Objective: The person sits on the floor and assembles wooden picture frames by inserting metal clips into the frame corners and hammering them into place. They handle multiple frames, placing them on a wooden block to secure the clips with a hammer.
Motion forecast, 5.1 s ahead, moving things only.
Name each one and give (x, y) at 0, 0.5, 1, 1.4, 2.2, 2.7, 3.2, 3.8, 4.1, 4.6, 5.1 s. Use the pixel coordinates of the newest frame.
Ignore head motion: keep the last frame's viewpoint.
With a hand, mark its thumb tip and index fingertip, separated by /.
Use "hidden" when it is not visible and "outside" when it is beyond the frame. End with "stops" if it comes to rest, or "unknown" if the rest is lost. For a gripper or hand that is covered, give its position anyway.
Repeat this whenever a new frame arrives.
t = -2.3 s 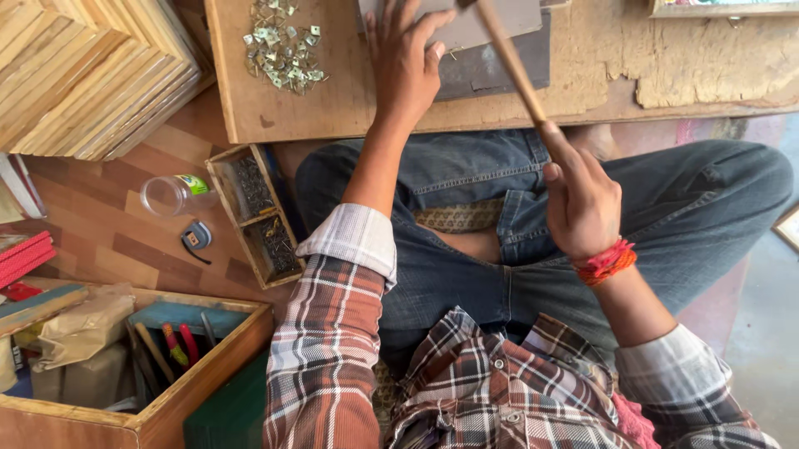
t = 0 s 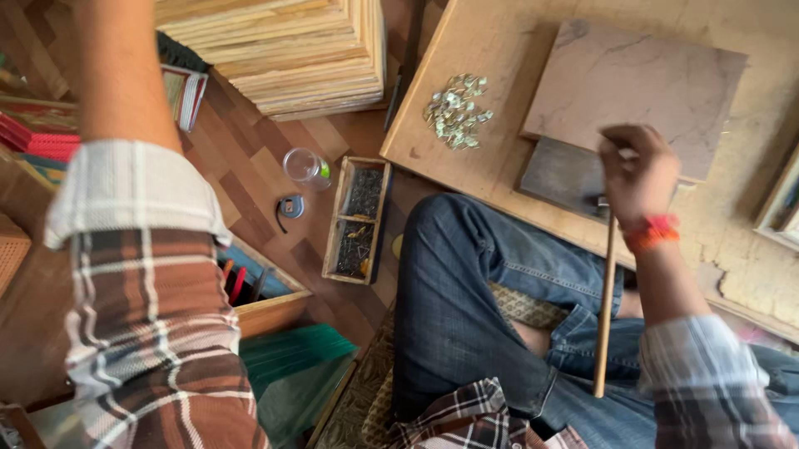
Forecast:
wooden picture frame: hidden (315, 57) (435, 85) (536, 160) (565, 174) (559, 176) (552, 178) (543, 177) (552, 171) (547, 177) (549, 144)
small metal hanger clip: hidden hidden (601, 80) (634, 131) (591, 131) (579, 121) hidden hidden hidden hidden hidden
right hand: (606, 147)/(606, 138) (501, 125)/(494, 117) (595, 92)/(593, 97) (644, 133)/(632, 139) (612, 116)/(612, 105) (607, 110)/(634, 72) (608, 107)/(610, 88) (593, 118)/(575, 118) (595, 127)/(589, 107) (593, 156)/(594, 100) (665, 145)/(715, 69)

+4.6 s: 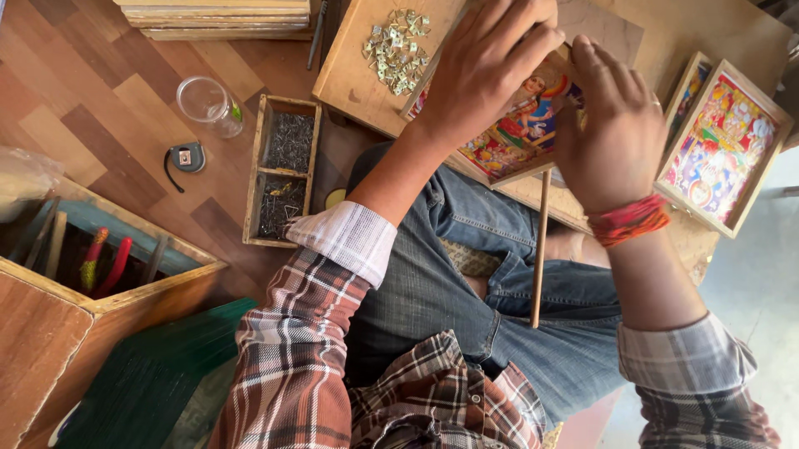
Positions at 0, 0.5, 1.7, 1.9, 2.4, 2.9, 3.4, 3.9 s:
wooden-handled hammer: (541, 237) (541, 237) (541, 237) (539, 233) (579, 186) (589, 178) (609, 189) (574, 183)
wooden picture frame: (522, 121) (514, 90) (550, 89) (550, 89) (545, 101) (545, 95) (547, 104) (547, 95)
left hand: (542, 56)/(548, 33) (416, 82)/(418, 47) (320, 117)/(315, 110) (458, 104)/(462, 101) (524, 131)/(521, 124) (521, 131)/(520, 126) (508, 123)/(531, 103) (508, 123)/(532, 101)
right hand: (571, 100)/(584, 40) (620, 96)/(681, 23) (536, 221)/(567, 197) (526, 258)/(525, 240) (571, 240)/(582, 212) (581, 239)/(591, 213) (587, 240)/(596, 218) (568, 243)/(581, 218)

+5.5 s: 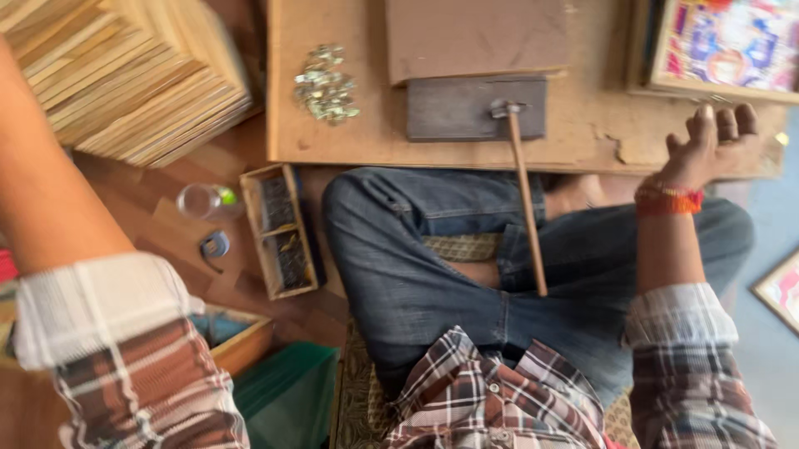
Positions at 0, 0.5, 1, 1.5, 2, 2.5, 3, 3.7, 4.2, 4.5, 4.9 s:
wooden picture frame: hidden hidden outside (274, 88) (418, 97) (440, 106) (438, 110) (436, 114) (408, 105) (408, 101) (418, 83)
small metal hanger clip: hidden hidden hidden hidden (482, 27) (470, 36) (448, 50) (450, 45) (473, 96) stops
right hand: (705, 108)/(739, 103) (439, 91)/(434, 81) (360, 81)/(356, 74) (387, 52)/(379, 36) (448, 46)/(456, 39) (449, 42)/(446, 26) (436, 52)/(432, 52) (427, 61)/(418, 48) (460, 88)/(447, 17) (462, 68)/(439, 56) (497, 34)/outside

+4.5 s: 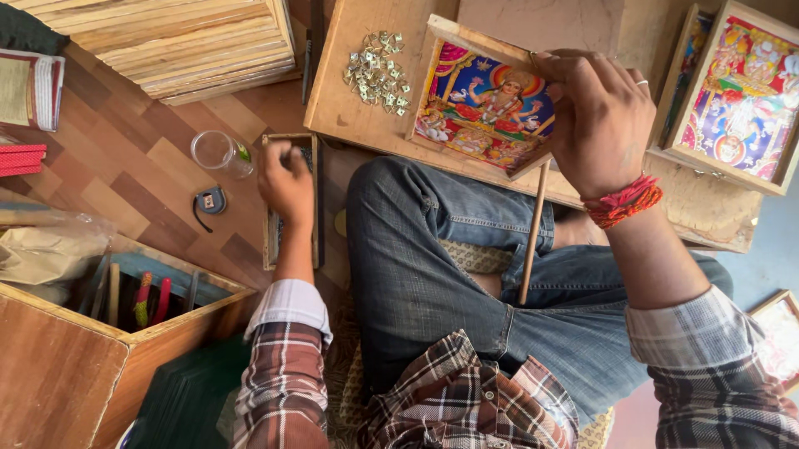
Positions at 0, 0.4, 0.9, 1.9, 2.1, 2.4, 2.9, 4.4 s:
wooden-handled hammer: (536, 218) (536, 218) (536, 218) (571, 197) (567, 191) (575, 174) (582, 163) (544, 224)
wooden picture frame: (489, 102) (514, 86) (532, 59) (526, 87) (526, 87) (526, 87) (524, 88) (515, 111)
left hand: (298, 148)/(291, 143) (307, 179)/(305, 171) (302, 173)/(299, 172) (282, 182)/(285, 176) (307, 153)/(309, 150) (502, 109)/(500, 106) (518, 120)/(514, 115) (502, 109)/(509, 72)
right hand: (562, 83)/(548, 67) (612, 61)/outside (558, 104)/(555, 67) (549, 242)/(565, 219) (551, 234)/(563, 212) (564, 226)/(577, 202) (580, 214)/(583, 185) (545, 268)/(543, 237)

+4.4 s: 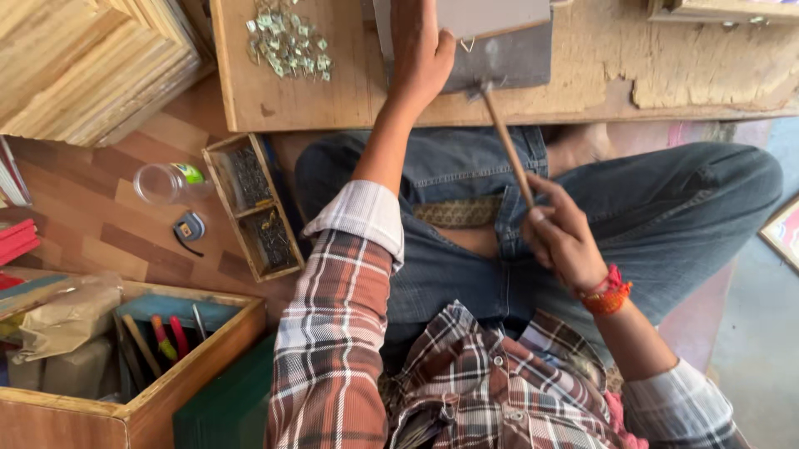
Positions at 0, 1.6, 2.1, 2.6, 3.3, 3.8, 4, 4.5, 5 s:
wooden-handled hammer: (516, 167) (486, 198) stops
wooden picture frame: (472, 15) outside stops
wooden picture frame: hidden hidden hidden hidden outside (328, 32) (270, 40) (337, 69) (350, 73)
left hand: (449, 23)/outside outside unknown
right hand: (535, 210)/(529, 172) (655, 18)/(630, 35) (399, 58)/(385, 37) (338, 50)/(336, 47) outside outside outside outside outside

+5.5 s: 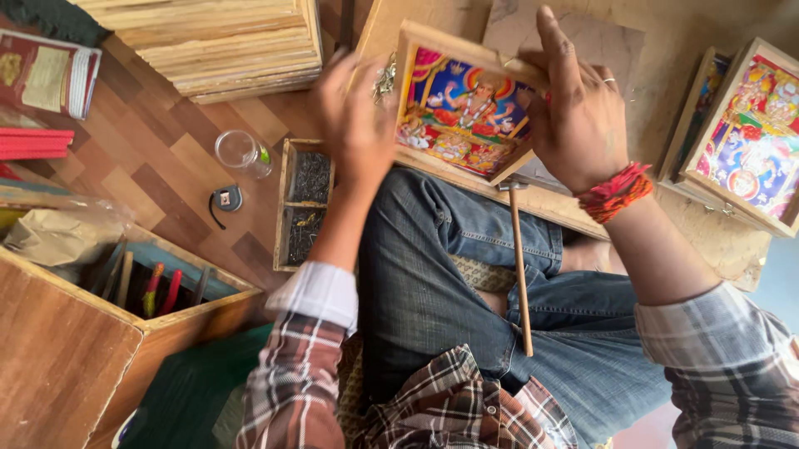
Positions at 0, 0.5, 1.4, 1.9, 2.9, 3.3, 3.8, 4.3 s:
wooden-handled hammer: (521, 267) (521, 267) (530, 259) (623, 223) (664, 208) (607, 196) (583, 237) (593, 246)
wooden picture frame: (472, 110) (572, 70) (554, 114) (558, 122) (555, 128) (556, 117) (555, 109) (607, 116)
left hand: (387, 95)/(375, 65) (319, 188)/(319, 173) (393, 124)/(386, 116) (546, 144)/(545, 138) (539, 143)/(550, 127) (524, 140)/(556, 107) (520, 143)/(523, 98) (604, 140)/(598, 104)
right hand: (532, 99)/(552, 6) (635, 107)/(629, 93) (514, 291)/(526, 257) (605, 277)/(620, 251) (608, 264)/(629, 240) (582, 262)/(593, 228) (570, 274)/(571, 253) (595, 157)/(616, 136)

